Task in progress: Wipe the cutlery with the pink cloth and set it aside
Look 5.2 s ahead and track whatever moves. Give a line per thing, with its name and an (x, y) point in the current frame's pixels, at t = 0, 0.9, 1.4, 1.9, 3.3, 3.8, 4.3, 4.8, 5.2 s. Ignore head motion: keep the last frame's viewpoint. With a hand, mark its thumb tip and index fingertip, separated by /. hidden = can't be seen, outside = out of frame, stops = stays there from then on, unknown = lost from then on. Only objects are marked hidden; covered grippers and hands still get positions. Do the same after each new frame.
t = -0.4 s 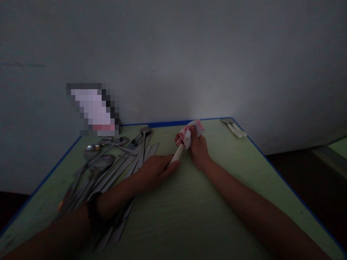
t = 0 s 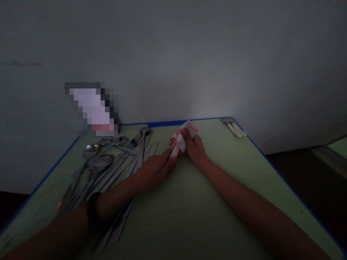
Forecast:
left hand: (176, 159)/(174, 164) (176, 159)/(177, 159) (176, 159)/(177, 157) (177, 159)/(178, 158) (176, 160)/(178, 157) (177, 159)/(178, 158) (177, 159)/(178, 158) (177, 159)/(177, 159) (177, 160)/(176, 163)
right hand: (185, 130)/(177, 138) (181, 132)/(178, 140) (181, 132)/(178, 140) (181, 132)/(178, 140) (180, 133)/(177, 141) (181, 132)/(178, 141) (181, 132)/(178, 139) (181, 132)/(178, 139) (183, 138)/(178, 140)

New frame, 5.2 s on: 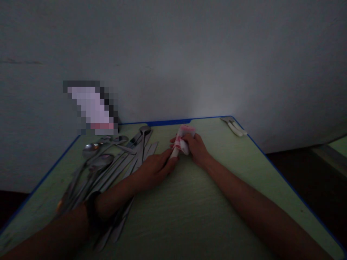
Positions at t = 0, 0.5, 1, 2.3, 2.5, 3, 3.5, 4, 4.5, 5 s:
fork with cream handle: (176, 149) (176, 150) (176, 149) (177, 149) (179, 147) (181, 146) (177, 150) (178, 147) (178, 144) (180, 141)
left hand: (177, 159)/(176, 163) (177, 160)/(175, 164) (177, 160)/(175, 163) (177, 160)/(174, 164) (178, 161)/(174, 164) (179, 164)/(174, 168) (178, 161)/(176, 161) (179, 162)/(175, 163) (178, 160)/(174, 165) (176, 158)/(171, 169)
right hand: (183, 137)/(177, 139) (182, 139)/(176, 137) (180, 132)/(176, 139) (180, 133)/(177, 133) (187, 125)/(177, 130) (191, 123)/(180, 128) (180, 132)/(176, 137) (186, 126)/(176, 131) (187, 127)/(184, 129) (191, 126)/(182, 127)

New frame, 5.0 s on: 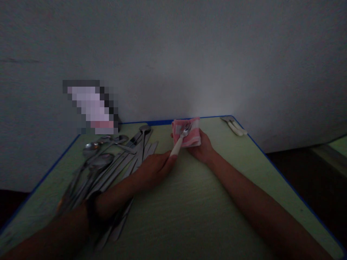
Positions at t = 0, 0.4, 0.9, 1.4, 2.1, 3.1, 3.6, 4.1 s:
pink and white striped cloth: (187, 133) (186, 133) (188, 131) (190, 130) (193, 129) (189, 130) (185, 133) (189, 129)

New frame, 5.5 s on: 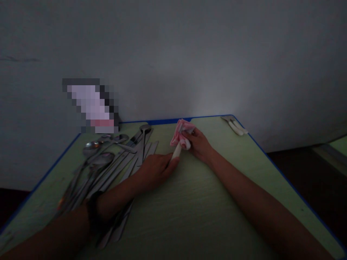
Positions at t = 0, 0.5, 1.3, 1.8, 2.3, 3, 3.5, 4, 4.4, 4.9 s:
left hand: (178, 160)/(172, 169) (178, 159)/(172, 169) (179, 161)/(173, 169) (178, 159)/(172, 170) (178, 160)/(173, 167) (178, 161)/(172, 168) (177, 156)/(172, 165) (178, 160)/(174, 165) (176, 155)/(172, 166) (172, 151)/(166, 165)
right hand: (182, 132)/(183, 126) (184, 129)/(182, 129) (183, 128)/(181, 127) (186, 129)/(184, 125) (185, 135)/(185, 125) (188, 126)/(185, 123) (185, 131)/(179, 131) (185, 128)/(180, 132) (185, 129)/(180, 132) (183, 130)/(178, 134)

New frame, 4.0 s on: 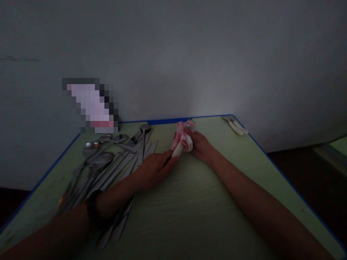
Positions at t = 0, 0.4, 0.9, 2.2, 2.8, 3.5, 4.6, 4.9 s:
fork with cream handle: (180, 144) (180, 142) (178, 139) (180, 140) (179, 137) (180, 135) (180, 131) (181, 135)
left hand: (178, 159)/(174, 165) (176, 155)/(172, 166) (172, 151)/(166, 165) (178, 157)/(172, 167) (174, 149)/(177, 159) (179, 156)/(178, 154) (171, 146)/(174, 160) (175, 148)/(173, 162)

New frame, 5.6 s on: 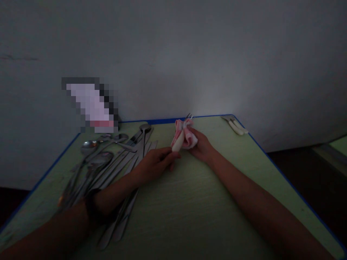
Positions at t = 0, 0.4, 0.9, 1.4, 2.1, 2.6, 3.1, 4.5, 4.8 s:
fork with cream handle: (182, 135) (183, 135) (181, 136) (178, 135) (178, 135) (179, 139) (179, 140) stops
left hand: (177, 155)/(179, 160) (176, 155)/(181, 159) (177, 153)/(179, 160) (175, 149)/(174, 163) (176, 151)/(176, 163) (179, 158)/(173, 170) (180, 162)/(174, 170) (179, 166)/(177, 167) (179, 166)/(177, 167)
right hand: (187, 127)/(183, 130) (187, 127)/(183, 130) (186, 128)/(183, 132) (184, 129)/(182, 133) (182, 130)/(179, 133) stops

